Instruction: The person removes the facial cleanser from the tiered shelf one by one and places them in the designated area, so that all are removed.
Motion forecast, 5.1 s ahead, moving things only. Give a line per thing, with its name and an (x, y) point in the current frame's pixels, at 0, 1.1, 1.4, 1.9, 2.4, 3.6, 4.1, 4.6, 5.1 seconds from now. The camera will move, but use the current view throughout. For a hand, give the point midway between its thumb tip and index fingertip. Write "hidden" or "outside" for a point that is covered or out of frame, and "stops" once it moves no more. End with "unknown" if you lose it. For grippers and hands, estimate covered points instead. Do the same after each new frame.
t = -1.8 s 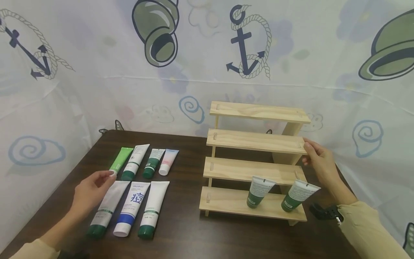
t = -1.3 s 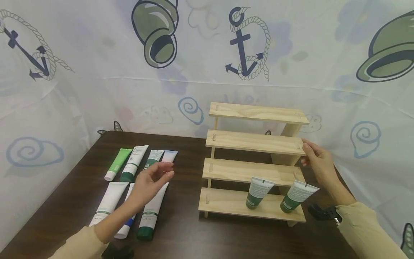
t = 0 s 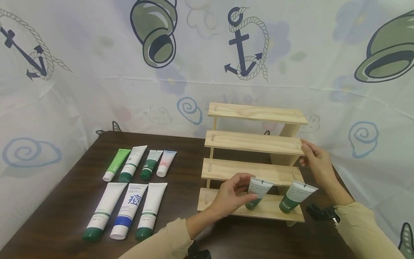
green and white facial cleanser tube: (257, 193) (236, 190) (212, 187) (161, 187) (108, 190) (86, 203) stops
left hand: (250, 186) (232, 184) (206, 180) (155, 176) (101, 179) (79, 190) (78, 190) (78, 191) (75, 186)

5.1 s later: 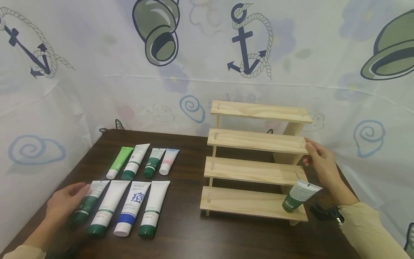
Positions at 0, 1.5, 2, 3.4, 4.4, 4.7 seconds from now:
left hand: (79, 184) (195, 164) (237, 174) (286, 182) (294, 186) (295, 188)

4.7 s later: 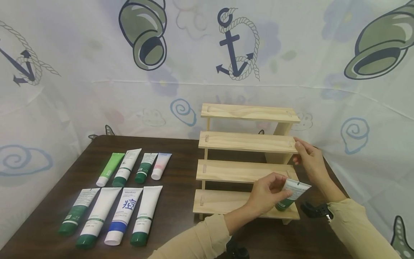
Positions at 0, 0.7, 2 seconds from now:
green and white facial cleanser tube: (290, 194) (280, 197) (193, 195)
left hand: (285, 187) (273, 186) (189, 178)

